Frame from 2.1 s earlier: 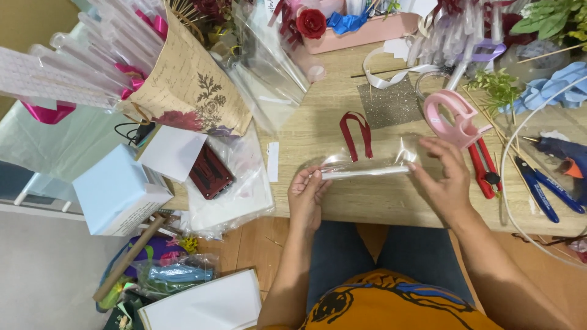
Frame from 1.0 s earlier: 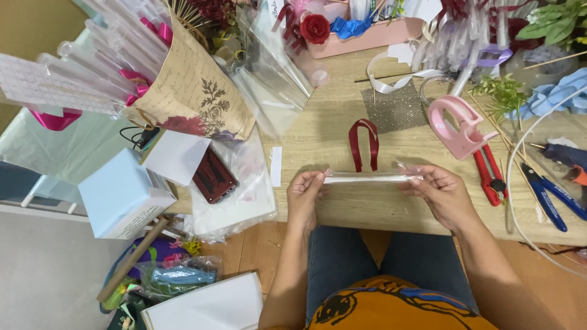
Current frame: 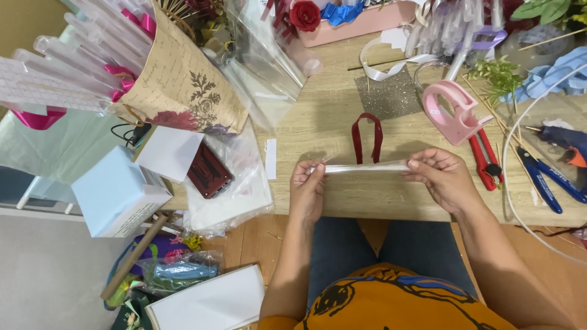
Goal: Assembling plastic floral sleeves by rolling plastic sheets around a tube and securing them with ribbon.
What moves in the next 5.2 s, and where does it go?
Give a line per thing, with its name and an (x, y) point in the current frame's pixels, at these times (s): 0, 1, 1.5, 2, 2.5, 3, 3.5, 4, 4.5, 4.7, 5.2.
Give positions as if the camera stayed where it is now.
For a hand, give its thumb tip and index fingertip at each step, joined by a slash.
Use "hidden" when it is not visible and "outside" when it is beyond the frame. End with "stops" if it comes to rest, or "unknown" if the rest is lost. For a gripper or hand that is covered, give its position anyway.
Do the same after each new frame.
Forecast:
clear plastic sleeve with red ribbon handles: (365, 167) (367, 166) (369, 165) (373, 167) (365, 165) (376, 179) (379, 192) (384, 165) (387, 170) (391, 176) (394, 173)
left hand: (321, 165)/(314, 163) (321, 161)/(315, 163) (322, 163)/(318, 158) (320, 165)/(316, 164) (310, 162)/(308, 164) (312, 157)/(342, 169) (402, 187)/(397, 191) (393, 169)/(385, 170) (397, 174)/(390, 178) (403, 176)/(393, 180) (405, 173)/(404, 163)
right hand: (412, 165)/(412, 156) (415, 165)/(416, 156) (420, 167)/(418, 157) (423, 176)/(421, 160) (416, 171)/(416, 161) (437, 174)/(431, 167) (424, 163)/(417, 157) (401, 147)/(404, 144) (402, 149)/(407, 147) (412, 159)/(427, 142) (411, 159)/(407, 156)

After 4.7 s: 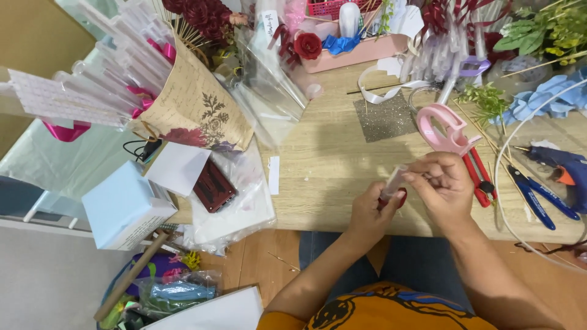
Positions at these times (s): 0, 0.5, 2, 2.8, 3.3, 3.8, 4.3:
clear plastic sleeve with red ribbon handles: (389, 191) (391, 187) (387, 181) (385, 175) (403, 179) (403, 164) (409, 164)
pink tape dispenser: (446, 131) (446, 131) (446, 131) (446, 131) (446, 131) (442, 131) (437, 150)
left hand: (400, 192)/(392, 195) (402, 188)/(401, 179) (397, 188)/(392, 178) (389, 179)/(389, 179) (406, 186)/(398, 183) (422, 170)/(424, 155) (429, 171)/(443, 152)
right hand: (408, 174)/(422, 159) (407, 173)/(403, 171) (395, 165)/(389, 145) (395, 156)/(384, 141) (497, 126)/(495, 121) (452, 150)/(461, 132) (452, 155)/(459, 126)

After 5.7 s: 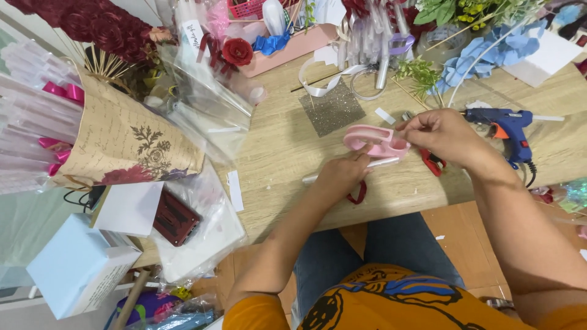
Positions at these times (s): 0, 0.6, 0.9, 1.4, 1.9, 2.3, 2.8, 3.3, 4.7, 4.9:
clear plastic sleeve with red ribbon handles: (352, 170) (353, 170) (353, 170) (352, 169) (351, 174) (345, 185) (334, 190) (332, 186) (320, 182) (299, 174)
pink tape dispenser: (376, 142) (378, 142) (377, 142) (376, 143) (376, 146) (376, 156) stops
left hand: (369, 171)/(366, 160) (370, 169)/(367, 157) (370, 170)/(364, 161) (370, 170)/(361, 164) (370, 175)/(362, 169) (353, 176)/(351, 186) (341, 174)/(344, 185) (338, 175)/(340, 191) (295, 164)/(308, 171) (268, 161)/(282, 162)
right hand: (398, 139)/(398, 144) (420, 136)/(419, 142) (418, 143)/(419, 147) (413, 140)/(419, 145) (432, 140)/(438, 131) (404, 166)/(420, 141) (348, 173)/(345, 173) (339, 168)/(341, 169) (350, 153)/(335, 139) (348, 221)/(341, 164)

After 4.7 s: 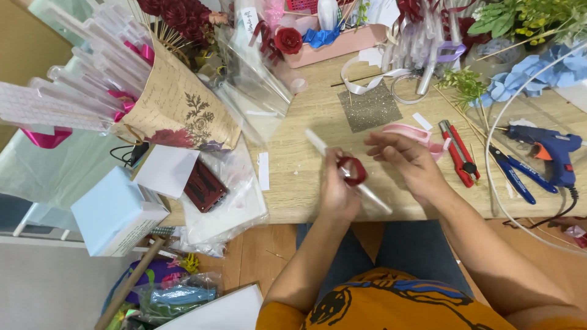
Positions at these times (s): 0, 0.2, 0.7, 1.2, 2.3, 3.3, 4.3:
clear plastic sleeve with red ribbon handles: (349, 171) (328, 162) (333, 160) (332, 156) (334, 144) (361, 131) (395, 122)
left hand: (328, 151)/(339, 159) (301, 146)/(314, 148) (303, 148)/(317, 151) (297, 144)/(311, 150) (359, 152)/(364, 153) (396, 159)/(400, 163) (415, 159)/(424, 156)
right hand: (383, 146)/(371, 132) (370, 211)/(374, 154) (370, 176)/(372, 170) (378, 162)/(379, 158) (378, 176)/(389, 166) (445, 130)/(443, 139) (439, 142)/(433, 147)

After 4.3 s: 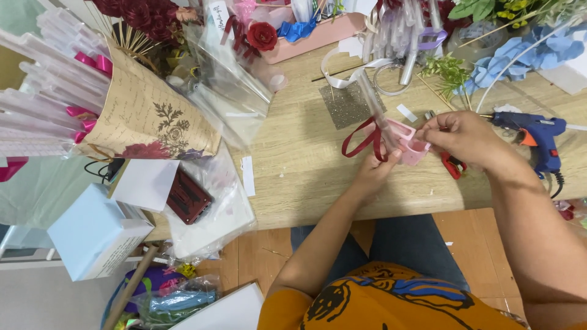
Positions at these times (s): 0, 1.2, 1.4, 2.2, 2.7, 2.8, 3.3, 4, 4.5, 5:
clear plastic sleeve with red ribbon handles: (377, 115) (378, 112) (377, 112) (378, 114) (378, 114) (377, 113) (341, 108) (352, 126) (341, 124) (309, 117)
pink tape dispenser: (404, 142) (407, 142) (406, 143) (404, 146) (404, 150) (402, 149) (390, 142) stops
left hand: (400, 152)/(408, 148) (395, 154)/(397, 157) (397, 155)/(399, 159) (399, 152)/(408, 147) (401, 152)/(407, 145) (398, 151)/(407, 147) (369, 147)/(373, 145) (358, 177)/(357, 172) (354, 174)/(349, 169) (336, 165)/(332, 160)
right hand: (422, 135)/(416, 140) (437, 147)/(437, 152) (435, 146)/(438, 149) (435, 146)/(439, 149) (432, 153)/(441, 158) (437, 151)/(440, 153) (456, 140)/(462, 144) (358, 160)/(381, 129) (345, 159)/(368, 128) (344, 171)/(342, 163)

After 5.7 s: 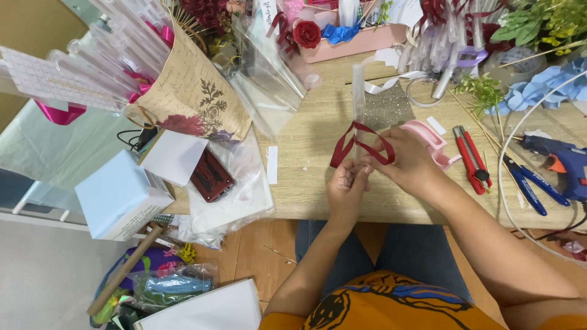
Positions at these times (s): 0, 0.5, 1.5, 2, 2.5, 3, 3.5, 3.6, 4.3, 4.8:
clear plastic sleeve with red ribbon handles: (359, 122) (355, 124) (392, 147) (355, 151) (362, 129) outside (471, 1) (474, 4) (470, 11) (470, 11)
left hand: (368, 169)/(363, 163) (375, 176)/(359, 153) (400, 194)/(380, 164) (390, 181)/(381, 162) (394, 175)/(386, 153) (327, 133)/(330, 124) (327, 136)/(331, 128) (326, 136)/(330, 127) (268, 134)/(270, 124) (251, 128)/(253, 131)
right hand: (370, 160)/(375, 154) (371, 168)/(370, 157) (389, 187)/(393, 188) (389, 187)/(389, 174) (414, 172)/(418, 155) (509, 10)/(520, 8) (480, 30)/(488, 21) (491, 31)/(499, 18) (391, 193)/(385, 189) (395, 190)/(392, 189)

